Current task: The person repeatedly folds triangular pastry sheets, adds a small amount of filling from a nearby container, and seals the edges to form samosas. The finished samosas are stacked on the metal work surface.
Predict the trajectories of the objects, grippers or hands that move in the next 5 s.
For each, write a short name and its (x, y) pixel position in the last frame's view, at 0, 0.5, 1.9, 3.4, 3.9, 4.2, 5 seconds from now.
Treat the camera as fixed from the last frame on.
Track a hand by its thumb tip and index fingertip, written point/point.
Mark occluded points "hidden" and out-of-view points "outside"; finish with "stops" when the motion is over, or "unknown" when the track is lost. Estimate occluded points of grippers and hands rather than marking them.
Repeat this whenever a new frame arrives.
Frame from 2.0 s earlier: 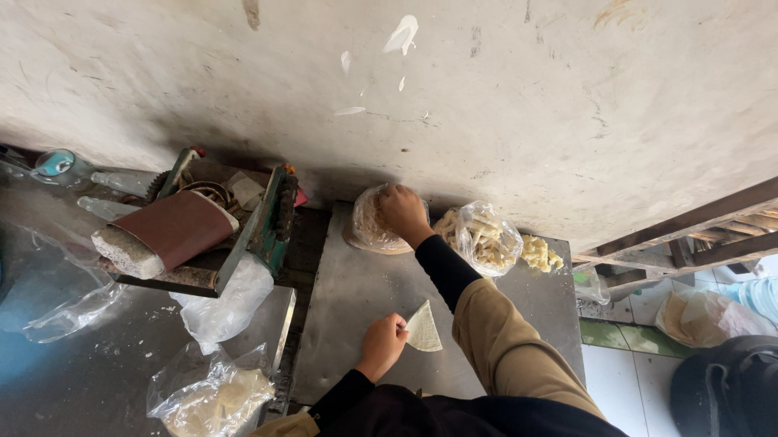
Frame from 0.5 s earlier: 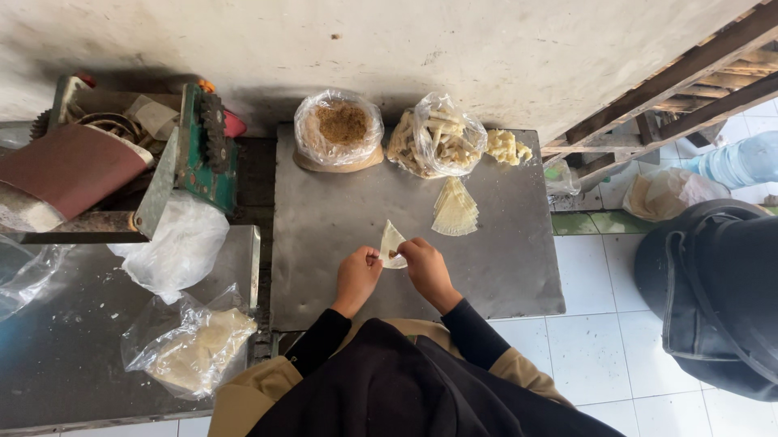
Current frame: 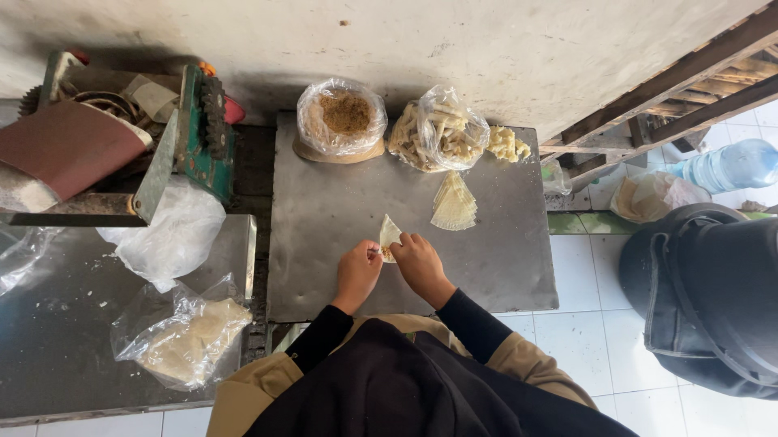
small white spoon: (402, 246) (410, 246) (343, 119) stops
left hand: (381, 254)/(376, 248) (370, 253)/(375, 242) (391, 250)/(385, 248) (388, 260)/(389, 254) (392, 250)/(383, 254) (390, 249)/(387, 250) (395, 245)/(387, 246)
right hand: (403, 257)/(400, 254) (422, 243)/(416, 239) (411, 252)/(415, 250) (397, 261)/(394, 249) (395, 247)/(396, 244) stops

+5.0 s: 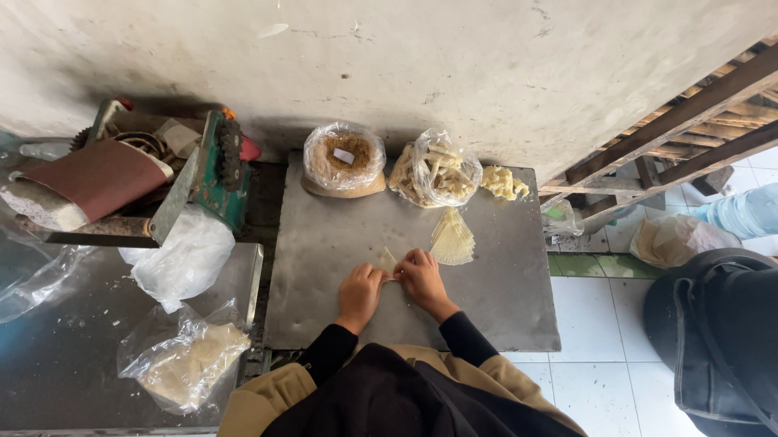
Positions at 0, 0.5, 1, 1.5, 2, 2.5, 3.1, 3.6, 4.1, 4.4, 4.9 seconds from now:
triangular pastry sheet: (388, 265) (387, 264) (387, 266) (386, 270) (383, 256) (426, 232) hidden hidden hidden hidden hidden
triangular pastry sheet: hidden hidden hidden hidden hidden (453, 239) (453, 239) (450, 236) (468, 240) (447, 243) (385, 257)
left hand: (390, 276)/(383, 277) (386, 272)/(378, 272) (381, 269)/(376, 271) (384, 274)/(378, 274) (379, 244)/(368, 235) (424, 233)/(417, 226) (423, 257)/(425, 253) (428, 248)/(426, 246) (435, 267)/(445, 257) (420, 251)/(424, 259) (373, 259)/(370, 258)
right hand: (396, 278)/(396, 272) (394, 270)/(398, 267) (394, 270)/(398, 267) (394, 270)/(395, 266) (384, 243)/(395, 240) (455, 252)/(460, 253) (435, 260)/(437, 255) (430, 266)/(434, 259) (488, 228)/(489, 225) (452, 240)/(448, 237) (361, 161)/(358, 156)

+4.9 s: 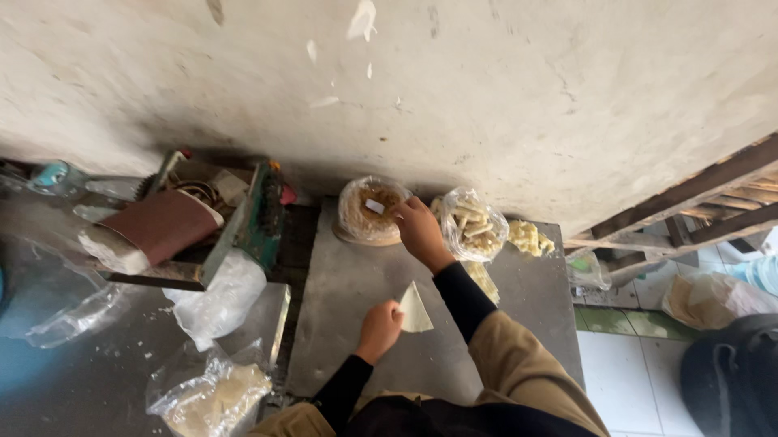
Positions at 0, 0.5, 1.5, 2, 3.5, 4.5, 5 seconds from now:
small white spoon: (374, 206) (374, 206) (386, 202) hidden (372, 207) (381, 201) (415, 289)
left hand: (401, 312)/(398, 311) (396, 323)/(393, 316) (394, 318)/(390, 313) (393, 319)/(389, 313) (391, 319)/(388, 313) (392, 323)/(389, 317) (393, 335)/(390, 327)
right hand: (398, 219)/(395, 214) (378, 207)/(370, 197) (393, 198)/(386, 195) (389, 200)/(390, 199) (376, 201)/(371, 203) (384, 197)/(383, 194) (421, 290)/(420, 287)

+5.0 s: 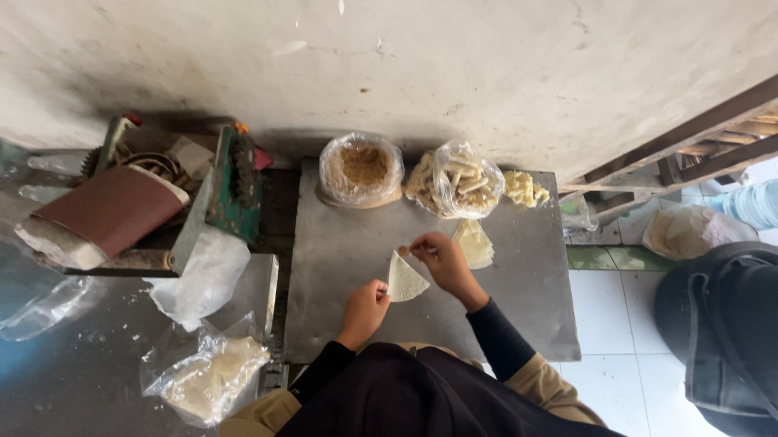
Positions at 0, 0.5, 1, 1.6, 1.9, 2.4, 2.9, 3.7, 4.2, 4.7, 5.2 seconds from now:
small white spoon: (408, 250) (400, 289) (400, 294) (397, 198) (381, 182) (360, 158) (413, 271) (389, 220) (369, 181) stops
left hand: (389, 296)/(385, 287) (388, 298)/(385, 291) (389, 299)/(387, 292) (389, 294)/(386, 289) (386, 293)/(383, 289) (387, 293)/(384, 288) (392, 296)/(388, 289) (390, 294)/(391, 290) (398, 296)/(394, 288) (407, 309)/(403, 297) (403, 299)/(402, 296)
right hand: (415, 250)/(413, 247) (416, 293)/(405, 290) (419, 298)/(412, 294) (407, 206)/(406, 203) (360, 168)/(358, 159) (365, 154)/(362, 149) (420, 272)/(416, 268) (415, 234)/(412, 231) (421, 283)/(425, 272) (420, 294)/(423, 286) (411, 305)/(406, 291)

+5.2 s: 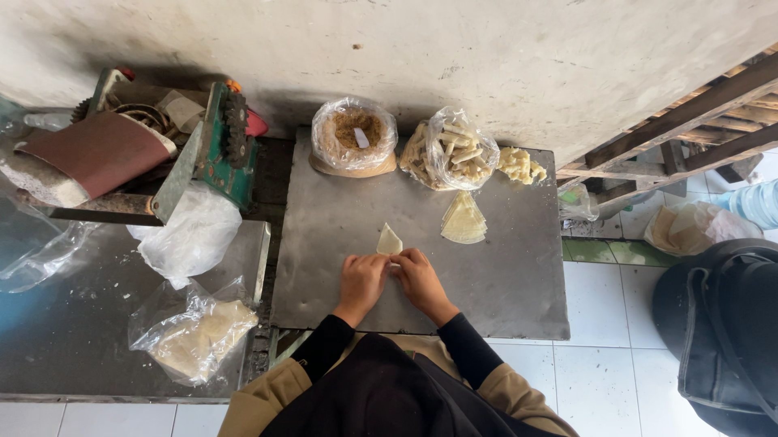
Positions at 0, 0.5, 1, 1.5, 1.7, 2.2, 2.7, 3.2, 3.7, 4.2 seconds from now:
triangular pastry sheet: (389, 244) (390, 250) (388, 245) (387, 245) (387, 244) (387, 244) (387, 256) (389, 259) (395, 256) (463, 159)
left hand: (388, 266)/(387, 263) (385, 257)/(380, 249) (388, 256)/(379, 255) (388, 259)/(382, 254) (385, 251)/(378, 252) (386, 253)/(382, 252) (386, 263)/(382, 262) (384, 261)/(376, 258) (388, 248)/(384, 244) (477, 160)/(456, 140)
right hand: (396, 273)/(391, 259) (391, 258)/(398, 252) (391, 256)/(396, 252) (394, 258)/(396, 252) (393, 248)/(398, 244) (393, 252)/(394, 249) (396, 264)/(396, 260) (395, 258)/(402, 254) (418, 230)/(427, 229) (468, 249)/(476, 250)

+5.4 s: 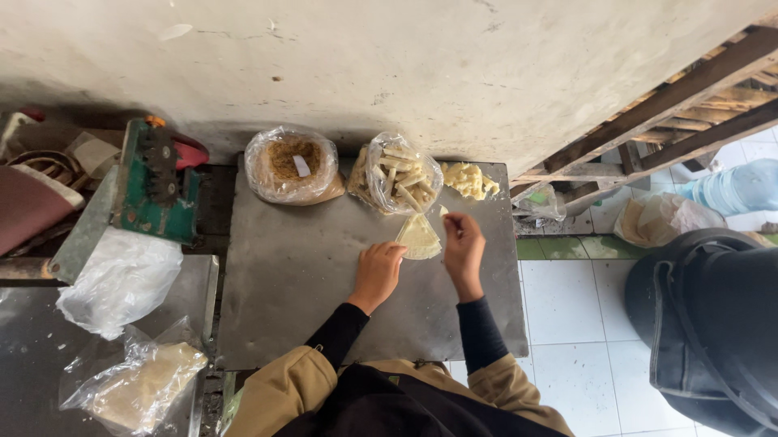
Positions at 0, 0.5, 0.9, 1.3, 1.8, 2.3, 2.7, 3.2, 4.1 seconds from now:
small white spoon: (301, 165) (301, 165) hidden hidden hidden (299, 164) (307, 149) (343, 273) (344, 289)
triangular pastry sheet: (422, 233) (361, 270) (348, 277) (345, 282) stops
left hand: (400, 260)/(404, 250) (344, 275)/(348, 283) (334, 285)/(333, 278) (333, 283)/(329, 285) (331, 286)/(329, 285) (327, 284)/(326, 285) (330, 288)/(329, 287) stops
right hand: (448, 221)/(447, 218) (344, 194)/(344, 193) (297, 156)/(301, 142) (308, 155)/(310, 156) (304, 142)/(306, 142) (305, 155)/(303, 154) (316, 145)/(315, 141) (353, 272)/(350, 269) (363, 291)/(351, 285)

